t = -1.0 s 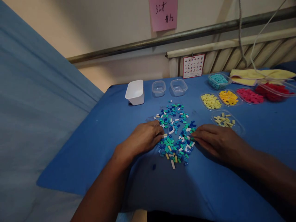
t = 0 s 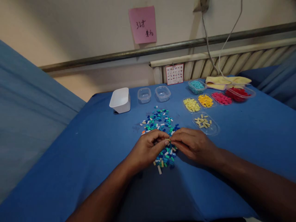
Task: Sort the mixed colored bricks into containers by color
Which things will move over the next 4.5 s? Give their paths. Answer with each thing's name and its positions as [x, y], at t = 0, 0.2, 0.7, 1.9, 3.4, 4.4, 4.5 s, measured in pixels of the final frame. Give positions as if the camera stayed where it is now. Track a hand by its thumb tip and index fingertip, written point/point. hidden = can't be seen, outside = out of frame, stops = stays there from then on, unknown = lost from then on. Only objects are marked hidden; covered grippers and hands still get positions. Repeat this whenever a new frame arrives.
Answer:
left hand: [170, 142]/[171, 142] [173, 141]/[170, 139] [139, 125]/[140, 124] [146, 130]/[148, 133] [179, 139]/[175, 134] [179, 163]/[185, 142] [178, 158]/[183, 139]
right hand: [174, 144]/[169, 143] [173, 145]/[168, 143] [203, 117]/[203, 116] [191, 131]/[189, 131] [177, 143]/[174, 141] [208, 122]/[203, 120] [208, 123]/[204, 121]

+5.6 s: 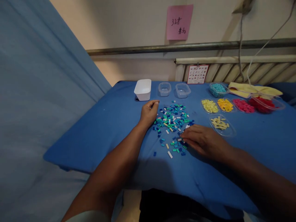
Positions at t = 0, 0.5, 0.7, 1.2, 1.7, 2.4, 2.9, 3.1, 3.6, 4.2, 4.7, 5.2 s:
left hand: [158, 103]/[160, 101] [161, 105]/[163, 107] [161, 106]/[164, 108] [162, 106]/[164, 109] [161, 108]/[165, 106] [160, 103]/[163, 104] [161, 104]/[164, 107] [161, 104]/[164, 107] [161, 105]/[165, 108] [173, 117]/[173, 108] [184, 135]/[184, 122] [177, 165]/[174, 130]
right hand: [184, 141]/[179, 140] [178, 143]/[176, 145] [173, 143]/[171, 147] [168, 152]/[168, 158] [216, 122]/[214, 121] [172, 132]/[170, 133] [168, 125]/[166, 126] [170, 126]/[167, 126] [174, 123]/[171, 122] [222, 121]/[219, 119] [190, 140]/[182, 133] [191, 147]/[183, 144]

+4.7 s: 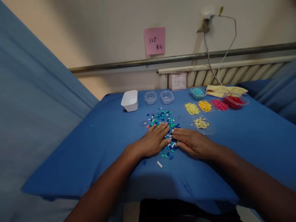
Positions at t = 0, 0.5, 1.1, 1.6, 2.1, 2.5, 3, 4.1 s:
pile of mixed blue, green and white bricks: [164, 131] [164, 130] [164, 126] [162, 124] [163, 126] [160, 126] [165, 128] [164, 131]
left hand: [171, 141]/[171, 128] [168, 172]/[161, 137] [179, 138]/[175, 121] [191, 149]/[190, 136] [183, 142]/[178, 126] [196, 148]/[189, 129] [166, 130]/[161, 120] [161, 109]/[159, 107]
right hand: [177, 145]/[169, 139] [178, 152]/[171, 150] [194, 127]/[201, 113] [191, 124]/[190, 124] [192, 124]/[195, 115] [196, 123]/[198, 113] [173, 151]/[166, 135] [182, 125]/[176, 124]

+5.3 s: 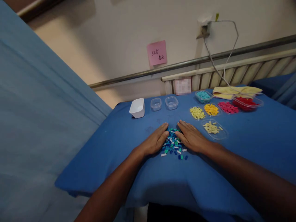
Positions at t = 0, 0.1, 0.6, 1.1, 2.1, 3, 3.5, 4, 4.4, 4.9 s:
pile of mixed blue, green and white bricks: [173, 142] [169, 142] [169, 146] [169, 146] [164, 146] [166, 145] stops
clear rectangular plastic container: [172, 102] [172, 102] [172, 102] [172, 103] [178, 107] stops
small light blue brick: hidden hidden hidden hidden hidden hidden hidden hidden [169, 126] [180, 106]
left hand: [169, 133]/[169, 124] [162, 123]/[164, 119] [153, 119]/[161, 120] [153, 118]/[161, 120] [166, 133]/[169, 127] [165, 135]/[168, 132] [153, 120]/[155, 121] [155, 116]/[154, 123] stops
right hand: [175, 133]/[176, 124] [172, 131]/[174, 124] [168, 123]/[166, 117] [177, 108]/[176, 107] [165, 158]/[158, 143] [167, 150]/[168, 152] [178, 132]/[175, 131] [168, 135]/[167, 136] [169, 127]/[171, 129] [179, 106]/[180, 106]

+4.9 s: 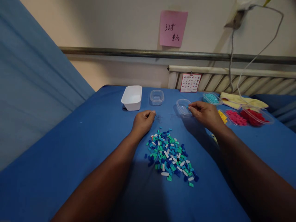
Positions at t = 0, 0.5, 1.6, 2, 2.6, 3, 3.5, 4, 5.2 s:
right hand: [189, 108]/[188, 108] [190, 107]/[189, 105] [175, 135]/[170, 137] [183, 125]/[181, 124] [167, 138]/[165, 138] [168, 128]/[162, 127] [177, 117]/[174, 116] [161, 134]/[153, 135] [166, 134]/[155, 134]

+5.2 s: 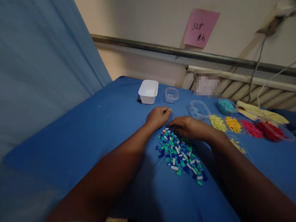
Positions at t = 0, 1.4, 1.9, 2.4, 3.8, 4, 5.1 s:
right hand: [177, 130]/[166, 128] [199, 107]/[195, 104] [178, 134]/[172, 134] [185, 129]/[178, 130] [183, 128]/[178, 125] [177, 136]/[170, 136] [204, 108]/[201, 104]

